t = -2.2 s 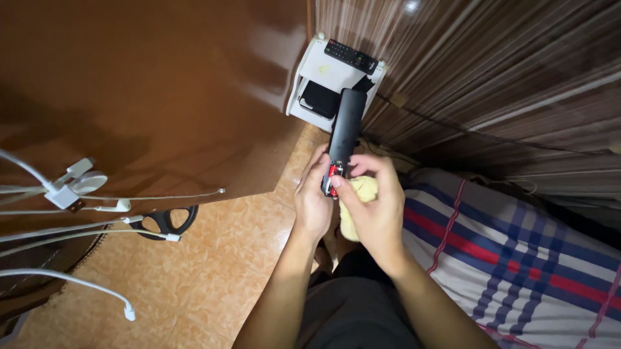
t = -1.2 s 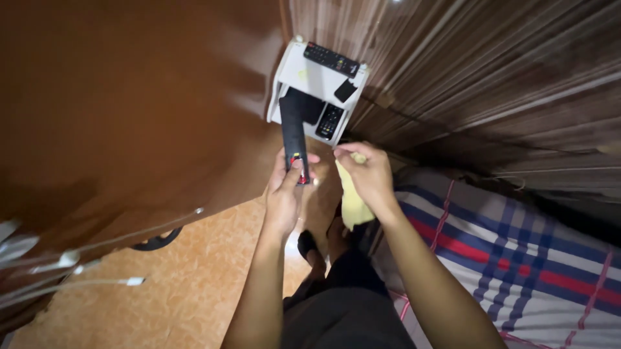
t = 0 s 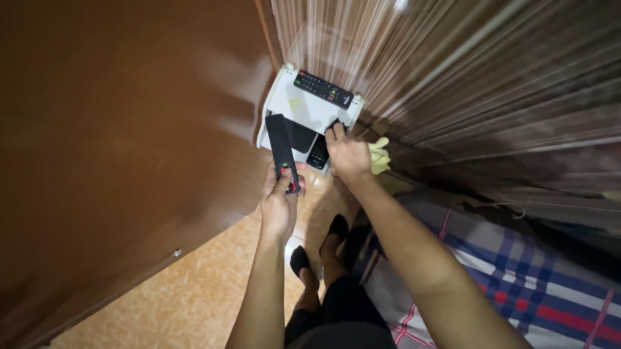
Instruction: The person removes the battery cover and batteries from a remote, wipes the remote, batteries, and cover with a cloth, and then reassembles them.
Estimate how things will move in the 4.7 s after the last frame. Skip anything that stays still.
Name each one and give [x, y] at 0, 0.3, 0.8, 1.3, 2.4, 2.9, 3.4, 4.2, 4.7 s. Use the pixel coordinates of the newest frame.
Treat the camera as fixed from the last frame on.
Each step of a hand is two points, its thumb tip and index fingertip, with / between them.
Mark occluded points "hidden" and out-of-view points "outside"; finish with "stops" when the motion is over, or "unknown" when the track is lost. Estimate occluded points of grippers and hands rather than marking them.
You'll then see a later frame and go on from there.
slim dark gray remote: [281, 152] [279, 157] [264, 180] [264, 202] [260, 218] [253, 225] [249, 232] [227, 216] [243, 222]
black battery cover: [336, 126] [339, 146] [306, 226] [283, 256] [275, 273] [269, 289] [273, 288] [250, 265] [249, 273]
yellow cloth: [378, 156] [342, 183] [311, 296] [301, 314] [298, 319] [303, 320] [303, 320] [309, 311] [297, 261]
left hand: [287, 171]/[288, 155] [265, 172]/[284, 162] [256, 207]/[273, 179] [278, 241]/[273, 198] [275, 260]/[272, 215] [270, 274]/[268, 221] [266, 264]/[263, 211] [241, 235]/[255, 215] [287, 256]/[269, 225]
right hand: [335, 147]/[332, 139] [335, 150]/[343, 136] [317, 232]/[323, 227] [300, 250]/[304, 242] [302, 260]/[303, 254] [279, 290]/[295, 267] [276, 288]/[291, 255] [310, 247]/[300, 231] [316, 246]/[308, 218]

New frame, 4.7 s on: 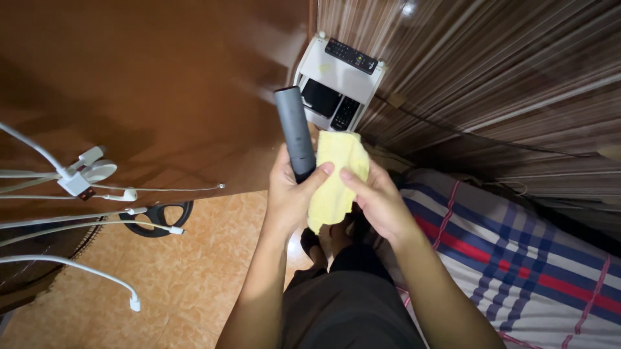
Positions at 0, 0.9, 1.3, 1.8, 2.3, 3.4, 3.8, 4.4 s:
slim dark gray remote: [297, 135] [306, 135] [323, 153] [310, 129] [332, 137] [330, 143] [315, 126] [313, 126]
black battery cover: [304, 168] [304, 175] [331, 183] hidden hidden [330, 177] hidden hidden
yellow cloth: [336, 177] [325, 167] [332, 123] [313, 173] [331, 127] [344, 99] [321, 163] [319, 180]
left hand: [331, 164]/[316, 141] [291, 151]/[316, 139] [313, 161]/[327, 136] [289, 148]/[308, 118] [318, 162]/[328, 137] [316, 164]/[327, 137] [302, 156]/[310, 128] [296, 151]/[308, 129]
right hand: [352, 167]/[343, 149] [326, 187]/[330, 164] [328, 144]/[326, 123] [313, 195]/[304, 176] [326, 150]/[325, 127] [334, 119]/[335, 97] [317, 185]/[313, 164] [314, 202]/[309, 182]

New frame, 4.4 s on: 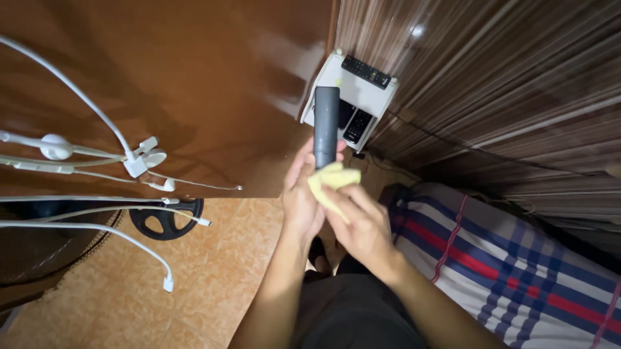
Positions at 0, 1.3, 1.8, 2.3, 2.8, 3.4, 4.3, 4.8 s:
slim dark gray remote: [326, 136] [333, 150] [346, 175] [348, 175] [337, 166] [331, 167] [326, 163] [321, 156]
yellow cloth: [332, 185] [329, 175] [369, 149] [359, 142] [367, 133] [351, 124] [328, 199] [325, 186]
left hand: [310, 158]/[321, 138] [314, 166]/[326, 151] [325, 188]/[348, 174] [331, 188]/[342, 191] [317, 173]/[335, 179] [302, 165]/[337, 175] [309, 170]/[337, 171] [305, 171]/[329, 167]
right hand: [327, 206]/[323, 187] [328, 198]/[325, 181] [375, 128]/[373, 121] [364, 152]/[359, 133] [372, 144]/[372, 122] [345, 147]/[343, 128] [323, 219]/[318, 202] [324, 212]/[316, 196]

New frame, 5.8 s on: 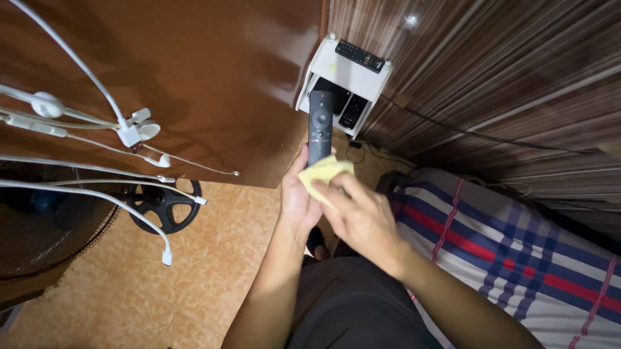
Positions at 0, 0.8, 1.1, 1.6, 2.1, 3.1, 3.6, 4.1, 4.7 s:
slim dark gray remote: [320, 141] [326, 145] [328, 161] [313, 149] [334, 163] [330, 162] [305, 154] [332, 169] [318, 150]
yellow cloth: [324, 176] [328, 169] [343, 122] [341, 184] [348, 128] [348, 114] [318, 191] [355, 128] [330, 172]
left hand: [303, 148]/[329, 143] [315, 154]/[324, 135] [317, 157]/[334, 146] [300, 151]/[325, 136] [319, 164]/[334, 141] [315, 164]/[330, 141] [291, 151]/[304, 147] [316, 162]/[349, 160] [302, 152]/[320, 149]
right hand: [324, 197]/[314, 180] [328, 194]/[320, 180] [341, 149]/[337, 128] [336, 202]/[333, 182] [344, 156]/[341, 134] [340, 134]/[341, 115] [316, 212]/[311, 195] [351, 130]/[350, 111] [324, 189]/[325, 169]

